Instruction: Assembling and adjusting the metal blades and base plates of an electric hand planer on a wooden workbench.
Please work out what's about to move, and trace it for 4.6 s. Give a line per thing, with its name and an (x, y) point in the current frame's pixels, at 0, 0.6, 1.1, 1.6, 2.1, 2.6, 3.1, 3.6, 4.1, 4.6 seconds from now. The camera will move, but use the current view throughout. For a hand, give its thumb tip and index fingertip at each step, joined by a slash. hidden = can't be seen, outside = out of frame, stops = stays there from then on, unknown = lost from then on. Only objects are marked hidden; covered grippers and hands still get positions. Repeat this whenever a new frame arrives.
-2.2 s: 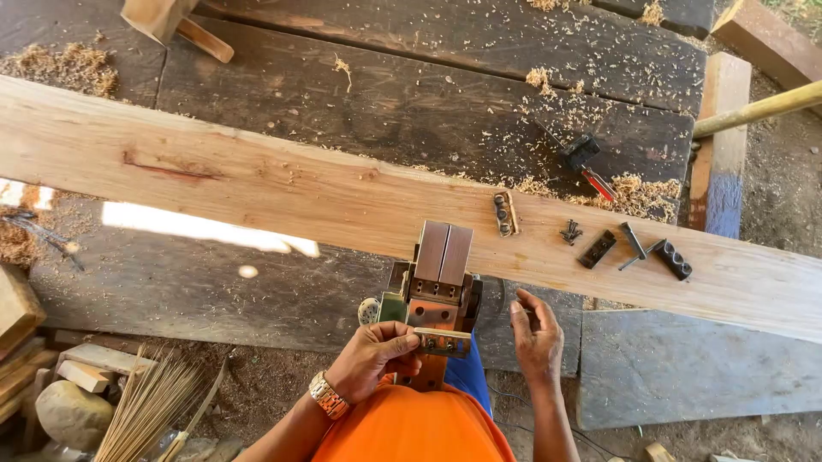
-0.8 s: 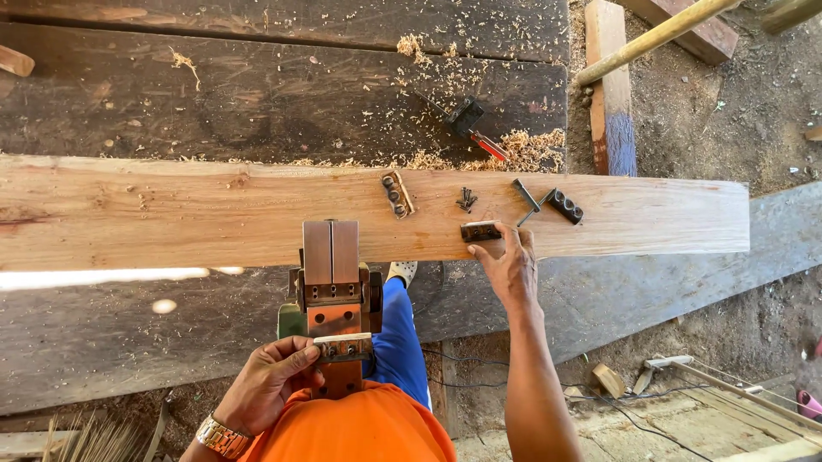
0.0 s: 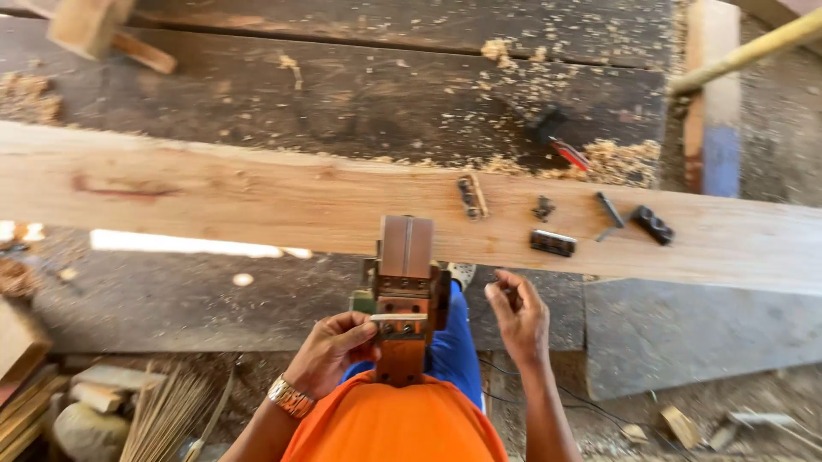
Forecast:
electric hand planer: (405, 295) (405, 295) (375, 311) (375, 313) (374, 310) stops
planer blade with metal holder: (399, 325) (401, 295) stops
left hand: (367, 323)/(371, 328) (375, 296)/(381, 299) (379, 295)/(383, 295) (380, 291)/(378, 292) (379, 303)/(377, 288) (372, 309)/(378, 296) (371, 312)/(378, 298) (373, 310)/(379, 296) (374, 312)/(378, 297) (371, 311)/(372, 292)
right hand: (491, 289)/(500, 272) (441, 316)/(449, 307) (422, 314)/(431, 308) (426, 309)/(431, 304) (430, 308)/(436, 299) (428, 311)/(434, 294) (430, 313)/(433, 295) (430, 314)/(434, 298) (434, 314)/(436, 300) (494, 284)/(495, 279)

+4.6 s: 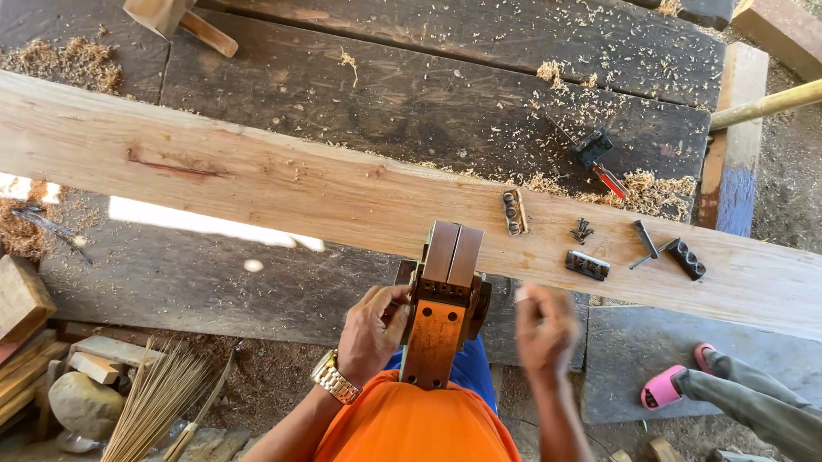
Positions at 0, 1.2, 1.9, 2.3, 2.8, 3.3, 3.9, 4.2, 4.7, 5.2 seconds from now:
planer blade with metal holder: (587, 264) (587, 264) (587, 264) (587, 264) (587, 262) (584, 260) (599, 266) (604, 274) stops
black three-hole clamp plate: (512, 213) (512, 213) (512, 213) (512, 213) (512, 213) (512, 213) (512, 213) (512, 213) (534, 219) (522, 227)
left hand: (408, 308)/(410, 289) (412, 311)/(416, 298) (409, 307)/(411, 292) (396, 300)/(390, 283) (390, 298)/(387, 286) (392, 299)/(389, 286) (390, 297)/(386, 283) stops
right hand: (528, 294)/(529, 289) (469, 316)/(470, 303) (558, 273)/(562, 264) (621, 252)/(627, 244) (587, 251)/(591, 247) (583, 247)/(591, 246) (585, 274)/(623, 267) (529, 250)/(558, 244) (549, 239)/(542, 235) (545, 249)/(561, 247)

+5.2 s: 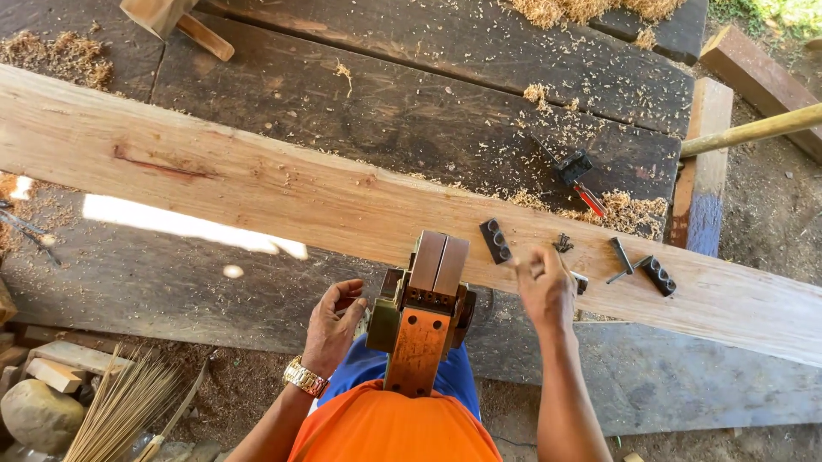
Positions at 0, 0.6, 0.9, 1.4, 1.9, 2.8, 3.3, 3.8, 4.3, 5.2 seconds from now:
black three-hole clamp plate: (495, 240) (497, 241) (484, 237) (485, 256) (540, 253) (513, 272) (575, 231) (529, 253) (426, 327) (425, 300)
left hand: (361, 300)/(359, 283) (367, 303)/(366, 286) (366, 302)/(368, 286) (364, 302)/(366, 288) (365, 303)/(366, 288) (365, 302)/(367, 290) (365, 302)/(368, 289) (363, 302)/(365, 289) (369, 305)/(366, 286) (393, 317)/(395, 300)
right hand: (516, 261)/(530, 260) (509, 256)/(502, 244) (480, 241)/(486, 221) (459, 261)/(518, 252) (514, 259)/(573, 252) (495, 288)/(539, 260) (544, 242)/(618, 233) (513, 267)/(546, 249) (417, 346)/(444, 309) (450, 313)/(457, 310)

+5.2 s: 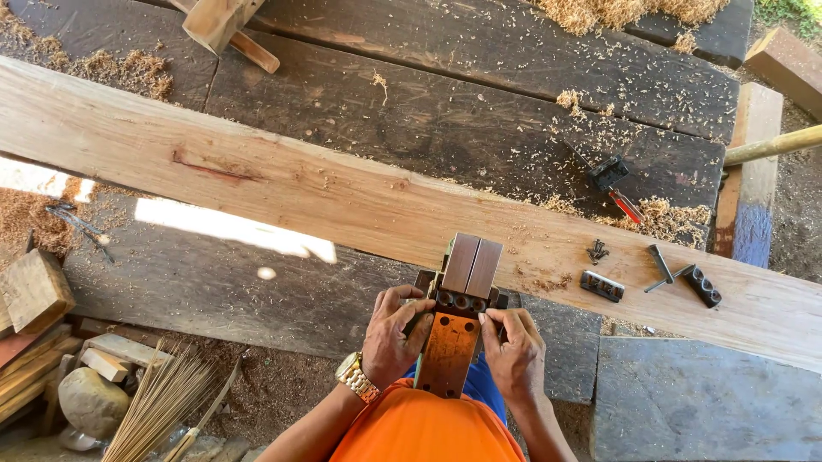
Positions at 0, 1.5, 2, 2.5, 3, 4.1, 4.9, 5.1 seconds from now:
left hand: (429, 319)/(430, 302) (427, 313)/(431, 300) (430, 302)/(422, 280) (440, 298)/(426, 271) (444, 298)/(429, 270) (446, 299)/(434, 270) stops
right hand: (484, 317)/(491, 315) (477, 321)/(477, 306) (590, 276)/(598, 277) (592, 270)/(598, 272) (486, 313)/(488, 302) (485, 312)/(489, 305) (481, 315)/(489, 311) (480, 315)/(495, 315)

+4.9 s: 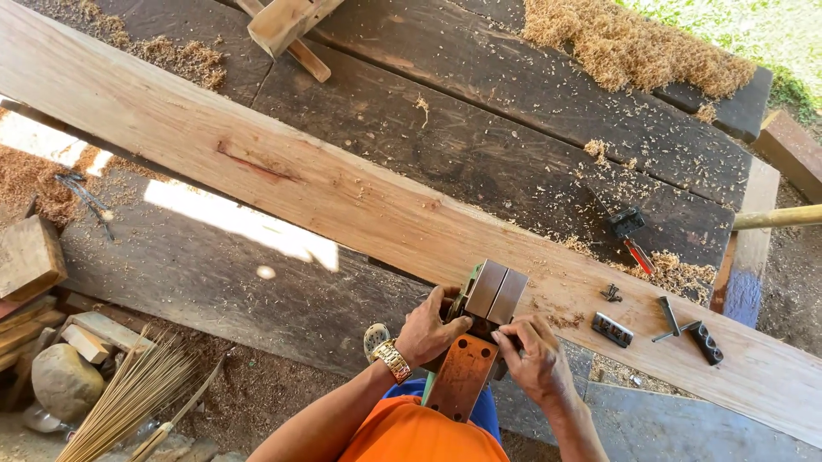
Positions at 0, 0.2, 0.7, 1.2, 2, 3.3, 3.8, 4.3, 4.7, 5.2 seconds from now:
electric hand planer: (475, 338) (475, 338) (474, 339) (477, 329) (473, 338) hidden hidden (507, 337) (483, 338) (489, 336)

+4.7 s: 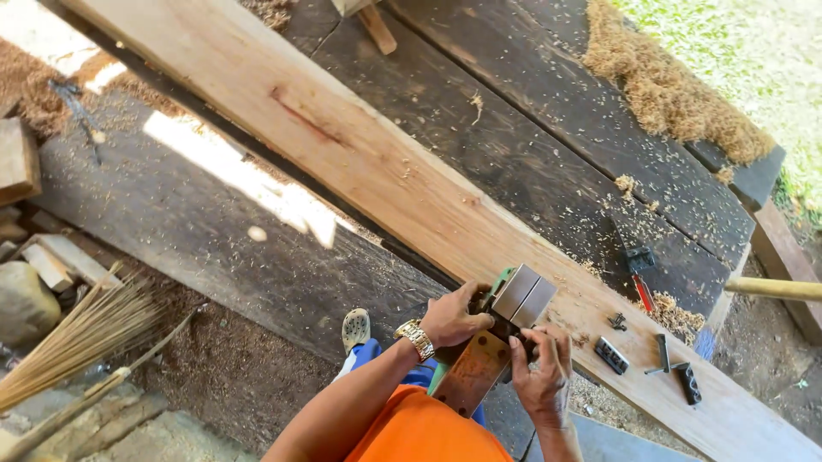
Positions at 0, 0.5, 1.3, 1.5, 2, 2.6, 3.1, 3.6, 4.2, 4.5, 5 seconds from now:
electric hand planer: (495, 336) (500, 335) (521, 340) (525, 343) (530, 345) (520, 345) stops
black three-hole clamp plate: (503, 327) (508, 326) (525, 328) (530, 331) (533, 335) (524, 334) stops
left hand: (490, 322)/(485, 286) (493, 318)/(488, 284) (507, 321)/(508, 293) (511, 323)/(506, 292) (511, 327)/(510, 296) stops
right hand: (516, 338)/(525, 337) (522, 337)/(532, 334) (546, 341)/(555, 339) (554, 346)/(563, 339) (556, 344)/(567, 339) (546, 346)/(551, 338) (546, 345)/(553, 340) (542, 345)/(549, 340) (642, 301)/(639, 303) (614, 278)/(613, 283) (615, 287)/(621, 281)

